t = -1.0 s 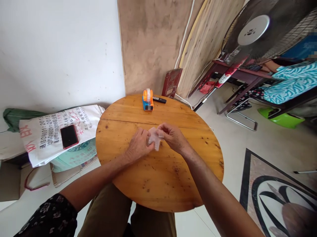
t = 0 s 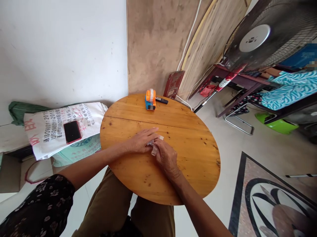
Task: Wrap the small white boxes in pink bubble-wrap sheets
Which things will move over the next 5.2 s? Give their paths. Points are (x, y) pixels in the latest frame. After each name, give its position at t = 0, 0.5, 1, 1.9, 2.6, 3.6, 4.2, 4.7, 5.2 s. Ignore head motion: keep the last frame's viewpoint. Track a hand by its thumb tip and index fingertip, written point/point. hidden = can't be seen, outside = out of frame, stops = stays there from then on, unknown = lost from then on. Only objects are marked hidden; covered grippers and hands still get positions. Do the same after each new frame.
pink bubble-wrap sheet: (156, 145) (157, 139) (156, 135) (156, 135) (158, 133) (158, 133) (158, 133) (159, 137) (161, 142)
left hand: (150, 147)/(158, 137) (157, 139)/(159, 137) (155, 134)/(156, 134) (153, 129)/(150, 130) (160, 134)/(161, 128) (160, 132)/(160, 128) (161, 133)/(161, 129) (160, 136)/(161, 130) (162, 145)/(164, 137)
right hand: (156, 146)/(151, 144) (161, 128)/(161, 131) (158, 138)/(160, 121) (157, 137)/(163, 120) (165, 132)/(169, 118) (163, 132)/(164, 122) (164, 131)/(163, 124) (168, 129)/(167, 124) (165, 130)/(164, 133)

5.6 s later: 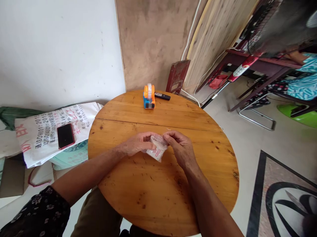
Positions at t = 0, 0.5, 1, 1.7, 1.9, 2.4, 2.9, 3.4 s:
pink bubble-wrap sheet: (158, 148) (153, 147) (150, 146) (150, 143) (152, 142) (151, 141) (150, 145) (150, 145)
small white box with red print: (158, 150) (154, 148) (152, 146) (151, 143) (153, 142) (152, 141) (151, 144) (152, 144)
left hand: (158, 149)/(161, 140) (157, 144)/(156, 139) (153, 140)/(154, 138) (152, 137)/(154, 135) (152, 137)/(153, 134) (152, 137)/(154, 135) (151, 139)/(153, 138) (150, 139)/(152, 137)
right hand: (165, 135)/(165, 139) (161, 140)/(158, 141) (158, 142)/(154, 140) (158, 144)/(152, 142) (163, 143)/(161, 130) (155, 148)/(154, 132) (155, 149)/(152, 137) (155, 149)/(151, 139)

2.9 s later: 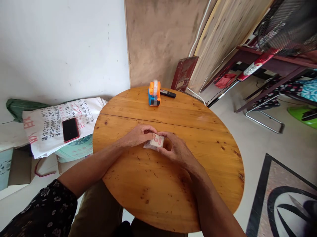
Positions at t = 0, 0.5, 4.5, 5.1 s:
left hand: (156, 136)/(158, 136) (155, 136)/(157, 135) (148, 124)/(149, 125) (152, 133)/(156, 131)
right hand: (160, 147)/(157, 135) (159, 147)/(156, 136) (187, 209)/(181, 203) (159, 135)/(158, 136)

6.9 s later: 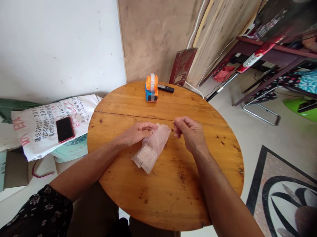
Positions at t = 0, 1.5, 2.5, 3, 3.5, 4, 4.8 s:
pink bubble-wrap sheet: (153, 147) (161, 133) (156, 134) (156, 135) (151, 142) (154, 148) (152, 141)
small white box with red print: (146, 157) (153, 142) (153, 142) (153, 142) (153, 142) (153, 142) (199, 143)
left hand: (154, 134)/(159, 130) (152, 128)/(150, 125) (147, 123)/(147, 124) (141, 169)/(158, 157) (147, 141)/(149, 123) (152, 170)/(149, 132) (153, 173)/(152, 138)
right hand: (174, 118)/(175, 125) (177, 121)/(177, 125) (177, 125)/(176, 121) (177, 125)/(176, 120) (176, 124)/(176, 120) (178, 122)/(179, 117) (199, 146)/(200, 135)

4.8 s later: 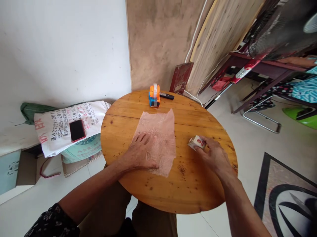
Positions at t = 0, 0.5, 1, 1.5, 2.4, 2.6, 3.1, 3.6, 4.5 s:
small white box with red print: (197, 143) (198, 142) (198, 142) (198, 142) (198, 142) (198, 142) (196, 141) (157, 142) (154, 143)
left hand: (157, 167)/(156, 138) (157, 164)/(156, 139) (155, 154)/(153, 135) (154, 150)/(148, 131) (149, 148)/(150, 137) (159, 167)/(160, 152) (160, 169)/(160, 154) (148, 157)/(149, 157) (147, 162)/(150, 157)
right hand: (197, 146)/(198, 136) (144, 148)/(143, 139) (162, 139)/(162, 132) (167, 136)/(169, 130) (171, 137)/(168, 129) (172, 137)/(169, 130) (194, 142)/(198, 138) (159, 148)/(155, 133) (159, 148)/(157, 133)

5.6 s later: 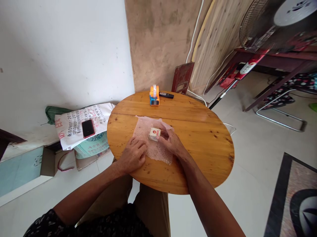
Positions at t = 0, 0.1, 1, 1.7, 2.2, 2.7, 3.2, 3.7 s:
pink bubble-wrap sheet: (153, 138) (153, 135) (157, 126) (158, 127) (156, 127) (156, 127) (156, 128) (154, 126)
left hand: (143, 154)/(148, 150) (143, 150)/(147, 151) (152, 130)/(154, 127) (156, 131)/(152, 131) (154, 129)/(151, 130) (153, 131)/(152, 131) (154, 131)/(151, 131) (148, 130)/(147, 125)

